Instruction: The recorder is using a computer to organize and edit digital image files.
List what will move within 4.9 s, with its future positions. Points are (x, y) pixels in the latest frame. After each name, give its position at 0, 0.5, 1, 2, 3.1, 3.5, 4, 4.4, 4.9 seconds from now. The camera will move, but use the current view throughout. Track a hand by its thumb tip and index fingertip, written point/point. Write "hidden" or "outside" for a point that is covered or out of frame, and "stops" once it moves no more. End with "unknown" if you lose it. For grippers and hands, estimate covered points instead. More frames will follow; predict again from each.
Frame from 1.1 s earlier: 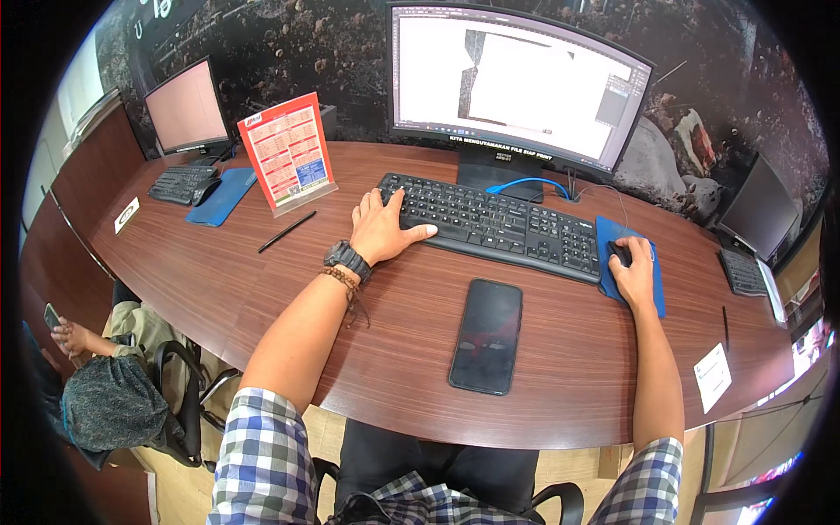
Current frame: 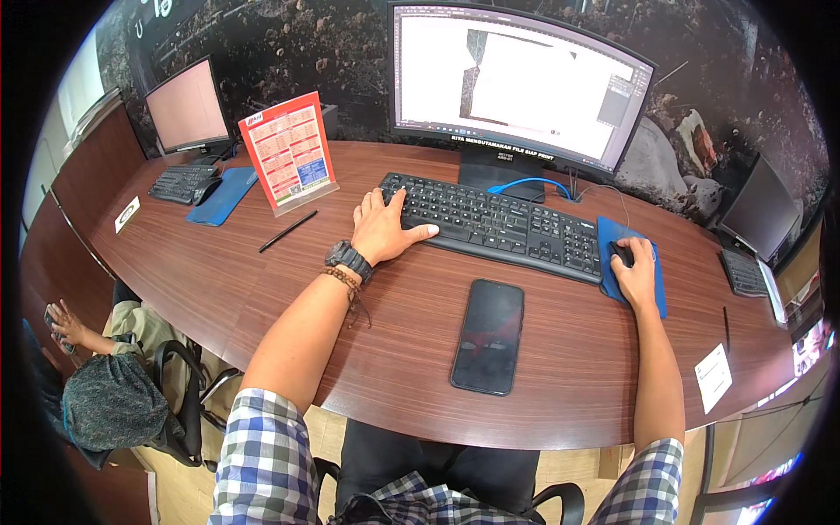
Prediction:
right hand: (618, 259)/(623, 245) (617, 258)/(622, 245) (618, 259)/(623, 245) (481, 216)/(477, 208) (489, 212)/(480, 209) (444, 214)/(435, 205) (566, 223)/(566, 214) (612, 253)/(621, 240) (610, 252)/(618, 239)

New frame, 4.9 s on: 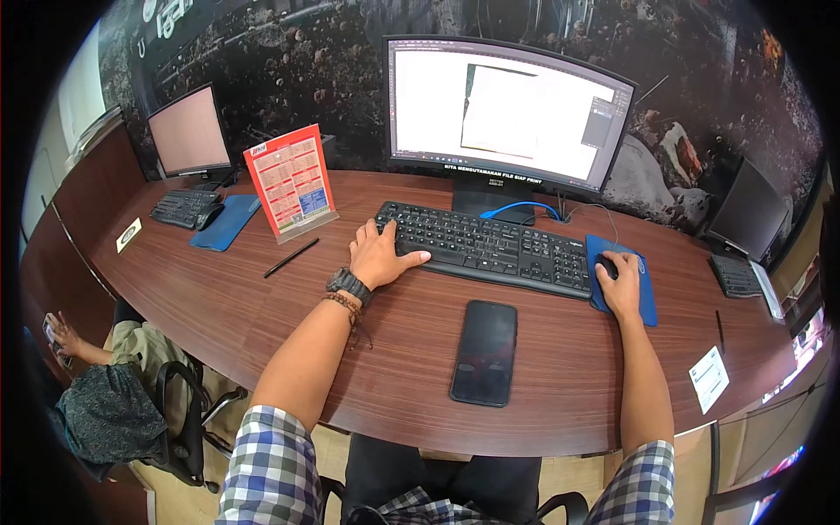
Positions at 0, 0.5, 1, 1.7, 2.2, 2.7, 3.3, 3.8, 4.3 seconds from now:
left hand: (427, 258)/(388, 224) (428, 257)/(389, 223) (428, 257)/(390, 224) (428, 257)/(390, 223) (430, 256)/(402, 223) (431, 251)/(419, 234) (397, 235)/(399, 223) (430, 254)/(392, 218) (429, 255)/(391, 220)

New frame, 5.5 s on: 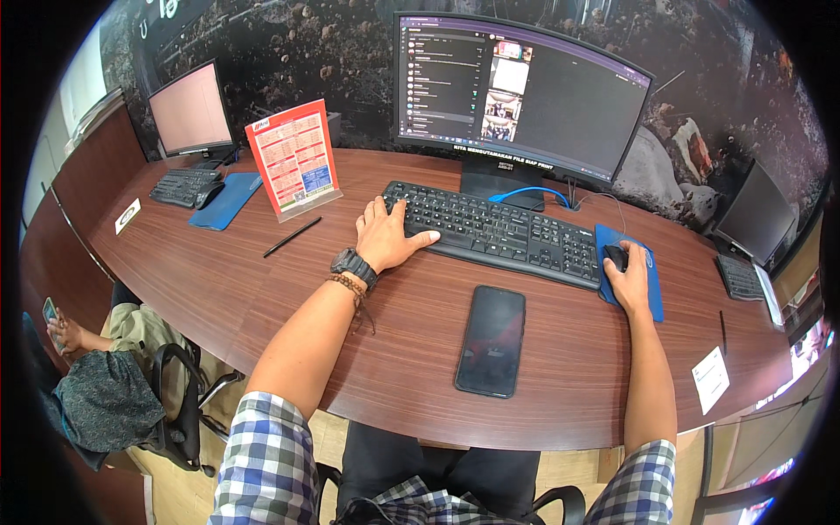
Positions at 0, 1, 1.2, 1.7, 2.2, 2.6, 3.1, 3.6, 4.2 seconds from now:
left hand: (435, 237)/(398, 201) (435, 236)/(398, 201) (420, 224)/(400, 197) (401, 220)/(400, 197) (402, 219)/(399, 195) (432, 234)/(401, 197) (401, 221)/(402, 206) (404, 224)/(408, 209) (429, 236)/(393, 200)
right hand: (609, 262)/(623, 243) (608, 263)/(614, 247) (609, 263)/(615, 248) (609, 263)/(615, 248) (609, 262)/(616, 247) (608, 263)/(615, 248) (545, 249)/(547, 233) (521, 231)/(522, 216) (608, 259)/(616, 245)

